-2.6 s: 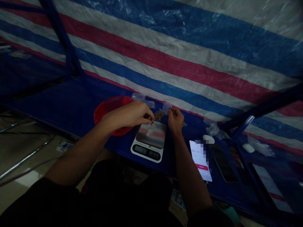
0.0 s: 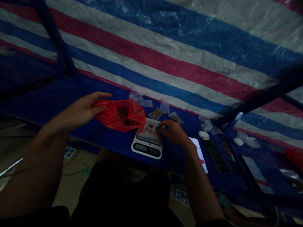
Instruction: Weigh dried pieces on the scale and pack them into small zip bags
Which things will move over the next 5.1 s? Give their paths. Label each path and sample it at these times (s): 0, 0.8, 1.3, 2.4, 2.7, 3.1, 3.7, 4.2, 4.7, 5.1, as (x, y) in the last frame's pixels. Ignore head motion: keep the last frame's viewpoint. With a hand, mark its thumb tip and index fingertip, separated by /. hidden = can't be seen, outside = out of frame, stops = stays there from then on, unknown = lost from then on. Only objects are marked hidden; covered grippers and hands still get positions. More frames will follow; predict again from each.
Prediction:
red plastic bag of dried pieces: hidden (119, 116) (117, 123) (115, 125) (118, 124) (108, 119) stops
right hand: (160, 129)/(157, 129) (147, 121)/(143, 120) (134, 117)/(135, 117) (126, 122)/(123, 125) (131, 117)/(124, 118) (152, 119)/(148, 122) (152, 124)/(148, 127) (152, 119)/(147, 121) (160, 120)/(154, 119) (158, 125)/(154, 126)

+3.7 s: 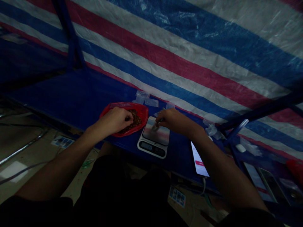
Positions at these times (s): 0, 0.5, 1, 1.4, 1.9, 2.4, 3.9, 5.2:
left hand: (132, 121)/(133, 122) (153, 121)/(156, 123) (158, 124)/(161, 127) (160, 124)/(163, 127) (139, 118)/(140, 121) unknown
right hand: (159, 123)/(155, 126) (160, 119)/(155, 120) (168, 120)/(162, 119) (165, 125)/(161, 126) (163, 124)/(162, 126) (175, 110)/(171, 116) (165, 119)/(162, 120) (164, 125)/(161, 125)

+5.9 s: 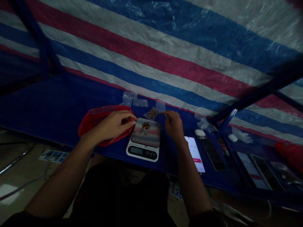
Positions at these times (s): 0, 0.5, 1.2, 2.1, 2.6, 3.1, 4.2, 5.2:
small clear zip bag: (160, 107) (162, 106) (143, 107) (140, 119) (136, 124) (140, 125) (147, 116) (152, 111)
small portion of brown dried pieces: (146, 125) (146, 125) (146, 125) (146, 125) (146, 126) (142, 125) (141, 118) (150, 114)
left hand: (136, 122)/(137, 122) (136, 126)/(137, 125) (148, 115)/(148, 96) (142, 125)/(144, 110) (139, 132)/(142, 115) (144, 131)/(146, 123) (151, 124)/(152, 104) (152, 114)/(156, 106)
right hand: (166, 117)/(160, 114) (167, 115)/(165, 110) (149, 117)/(141, 113) (151, 122)/(147, 118) (145, 131)/(143, 125) (146, 130)/(142, 126) (154, 120)/(145, 108) (157, 114)/(155, 109)

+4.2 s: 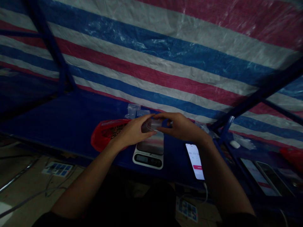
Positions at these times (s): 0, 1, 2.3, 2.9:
small portion of brown dried pieces: (146, 127) (154, 123) (155, 125) hidden
left hand: (155, 132)/(156, 115) (155, 123)/(158, 116) (128, 132)/(134, 134) (153, 133)/(160, 136)
right hand: (158, 128)/(150, 118) (161, 123)/(158, 119) (160, 122)/(158, 125) (161, 122)/(158, 126)

